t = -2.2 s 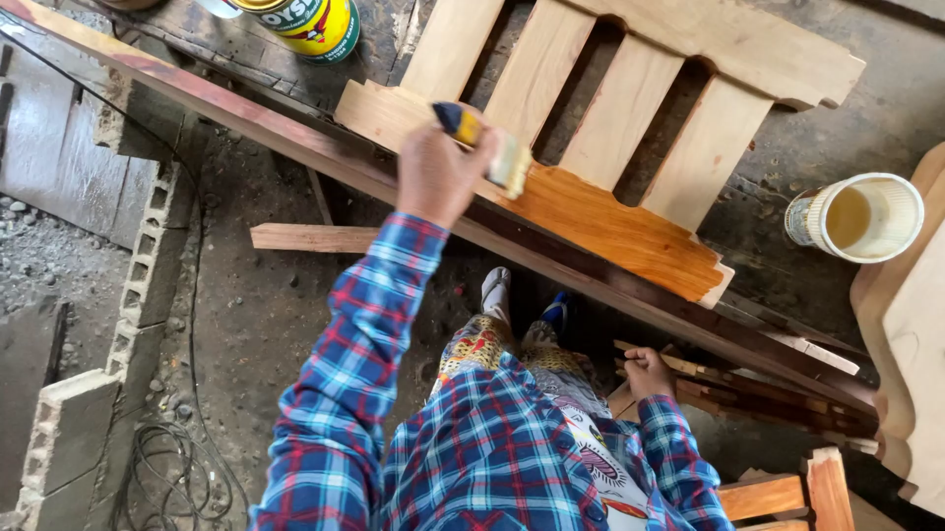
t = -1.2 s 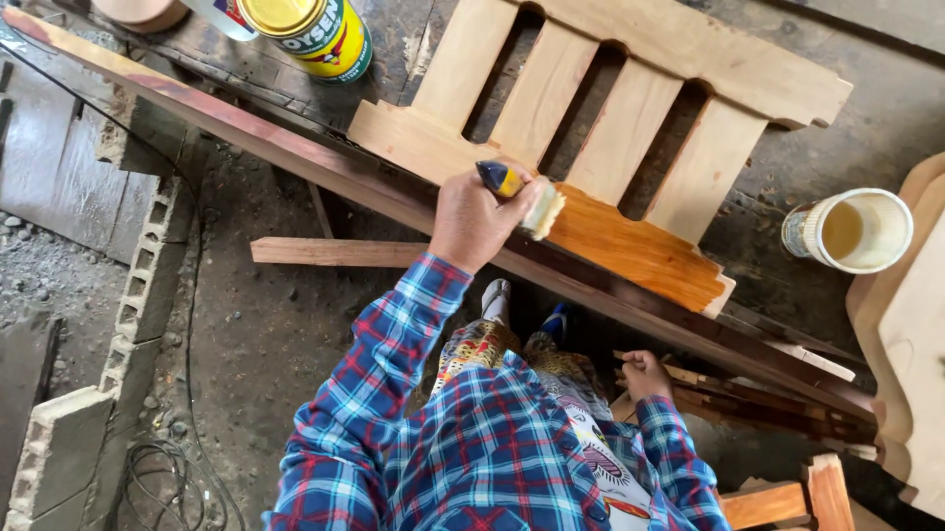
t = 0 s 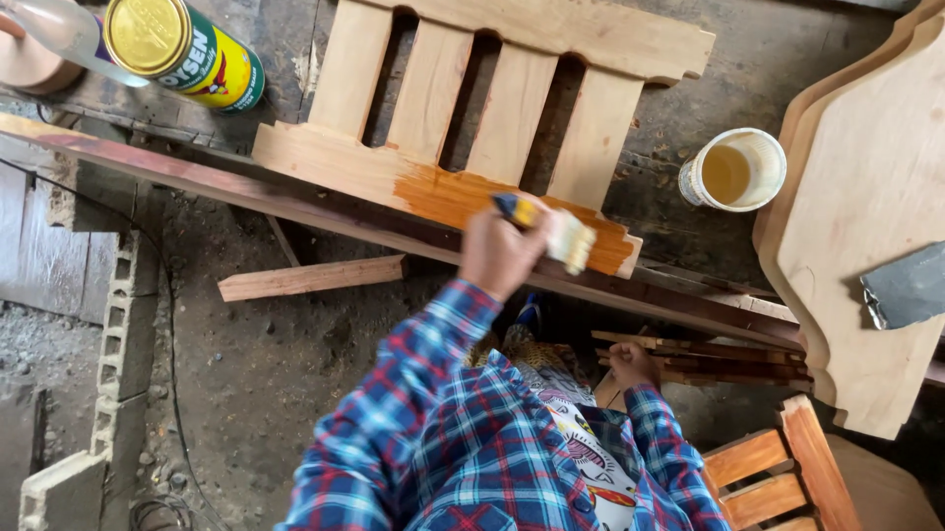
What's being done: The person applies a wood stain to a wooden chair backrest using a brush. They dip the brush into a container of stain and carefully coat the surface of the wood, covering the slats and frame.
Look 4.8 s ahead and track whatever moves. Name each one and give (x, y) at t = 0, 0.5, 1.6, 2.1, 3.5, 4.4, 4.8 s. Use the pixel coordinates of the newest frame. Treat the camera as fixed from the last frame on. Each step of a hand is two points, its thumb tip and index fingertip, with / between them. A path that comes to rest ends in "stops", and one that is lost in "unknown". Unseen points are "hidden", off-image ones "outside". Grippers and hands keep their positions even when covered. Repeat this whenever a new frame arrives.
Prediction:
paintbrush with blue and yellow handle: (545, 226) (566, 225) (429, 196) (373, 181) (314, 145) (346, 166) (303, 161)
left hand: (560, 220)/(543, 219) (582, 227)/(573, 219) (440, 182)/(435, 177) (386, 168)/(378, 164) (321, 136)/(311, 130) (363, 167)/(353, 159) (321, 155)/(310, 152)
right hand: (616, 361)/(614, 352) (618, 359)/(616, 348) (625, 350)/(623, 343) (581, 348)/(580, 341) (532, 345)/(531, 337) (527, 339)/(527, 333) (526, 340)/(525, 333)

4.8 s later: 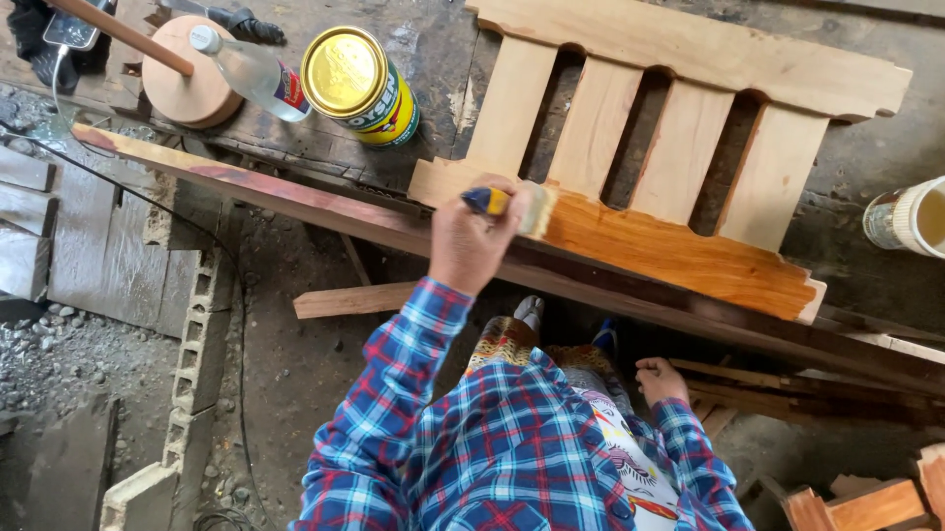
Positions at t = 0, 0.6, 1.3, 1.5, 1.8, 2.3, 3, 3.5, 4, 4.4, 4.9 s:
paintbrush with blue and yellow handle: (509, 205) (494, 186) (487, 178) (521, 192) (481, 170) (472, 169) (458, 209) (470, 213) (463, 184) (477, 176) (422, 160)
left hand: (528, 199)/(519, 196) (507, 178)/(498, 176) (497, 169)/(487, 167) (534, 182)/(524, 181) (492, 161)/(478, 159) (484, 160)/(470, 159) (471, 200)/(463, 199) (480, 208)/(470, 207) (476, 175)/(461, 169) (497, 170)/(482, 166) (435, 152)/(424, 150)

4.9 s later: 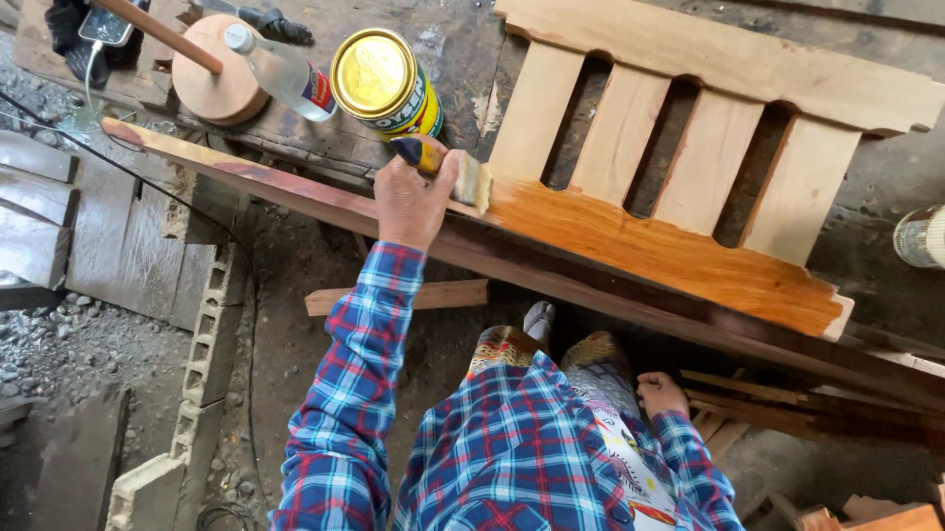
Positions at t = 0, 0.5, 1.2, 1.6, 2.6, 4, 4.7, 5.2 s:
paintbrush with blue and yellow handle: (444, 165) (473, 165) (530, 197) (519, 189) (442, 167) (438, 151) (427, 160) (416, 171)
left hand: (458, 158)/(447, 156) (488, 156)/(474, 155) (547, 189)/(533, 186) (533, 179)/(519, 174) (456, 156)/(445, 164) (456, 145)/(438, 161) (443, 148)/(430, 164) (433, 156)/(422, 173)
right hand: (641, 387)/(639, 379) (662, 404)/(659, 396) (712, 337)/(709, 331) (714, 236)/(719, 204) (698, 220)/(694, 194) stops

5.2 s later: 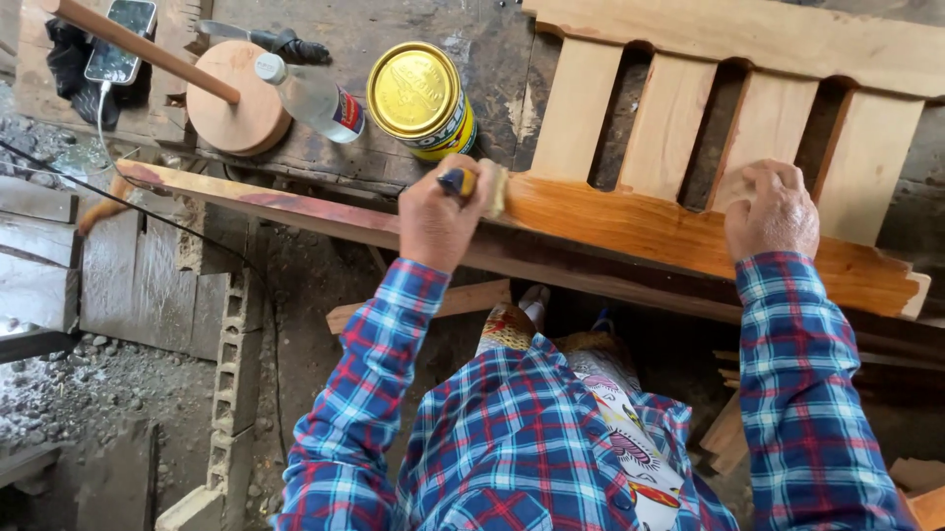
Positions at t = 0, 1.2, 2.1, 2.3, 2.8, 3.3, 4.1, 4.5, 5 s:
paintbrush with blue and yellow handle: (472, 186) (514, 168) (479, 160) (506, 161) (488, 162) (539, 166) (447, 200) (499, 186) (464, 162)
left hand: (490, 168)/(478, 188) (535, 161)/(519, 173) (492, 149)/(475, 162) (524, 150)/(510, 168) (501, 147)/(491, 161) (557, 159)/(544, 171) (459, 188)/(448, 195) (517, 173)/(502, 180) (474, 151)/(462, 161)

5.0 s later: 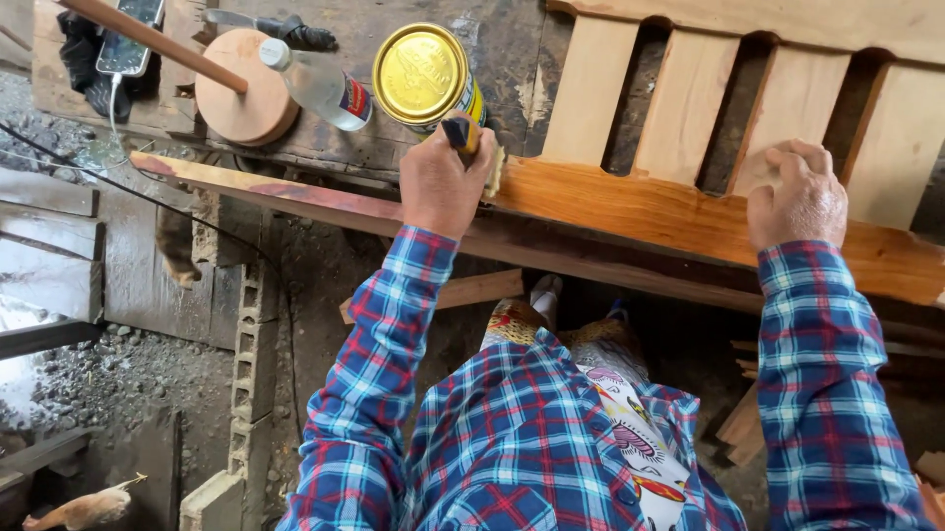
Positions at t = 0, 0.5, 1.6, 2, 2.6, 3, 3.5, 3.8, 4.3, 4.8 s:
paintbrush with blue and yellow handle: (474, 148) (535, 155) (943, 253) outside outside (888, 234) (861, 233) (734, 208) (719, 211) (601, 185)
left hand: (484, 137)/(471, 147) (550, 145)/(542, 154) outside outside outside (917, 227)/(892, 236) (894, 234)/(882, 235) (756, 200)/(739, 204) (745, 205)/(733, 205) (613, 170)/(609, 178)
right hand: (767, 191)/(770, 162) (772, 194)/(770, 163) outside outside outside outside outside (940, 262)/(924, 227) (887, 211)/(875, 181) (884, 203)/(870, 182)

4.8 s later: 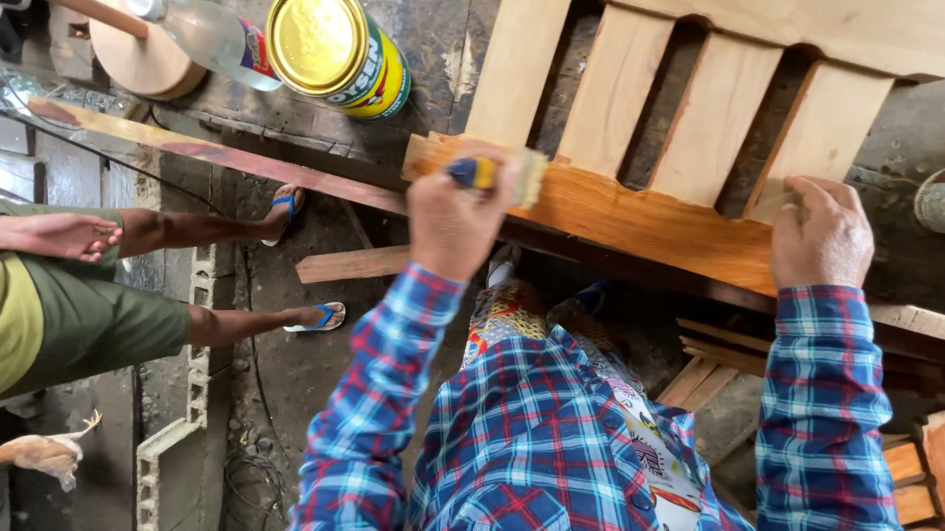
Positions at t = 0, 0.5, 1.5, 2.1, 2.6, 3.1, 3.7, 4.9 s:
paintbrush with blue and yellow handle: (498, 176) (426, 146) (443, 179) (462, 178) (408, 142) (637, 164) (762, 182) (818, 120)
left hand: (508, 161)/(507, 169) (438, 133)/(428, 139) (457, 166)/(452, 177) (479, 168)/(475, 175) (427, 127)/(423, 138) (649, 181)/(657, 167) (778, 199)/(786, 181) (827, 149)/(818, 134)
right hand: (798, 206)/(790, 182) (798, 204)/(796, 179) (797, 201)/(799, 179) (791, 205)/(798, 178) (788, 222)/(795, 183) (788, 272)/(797, 236) (796, 295)/(813, 261) (799, 294)/(804, 263)

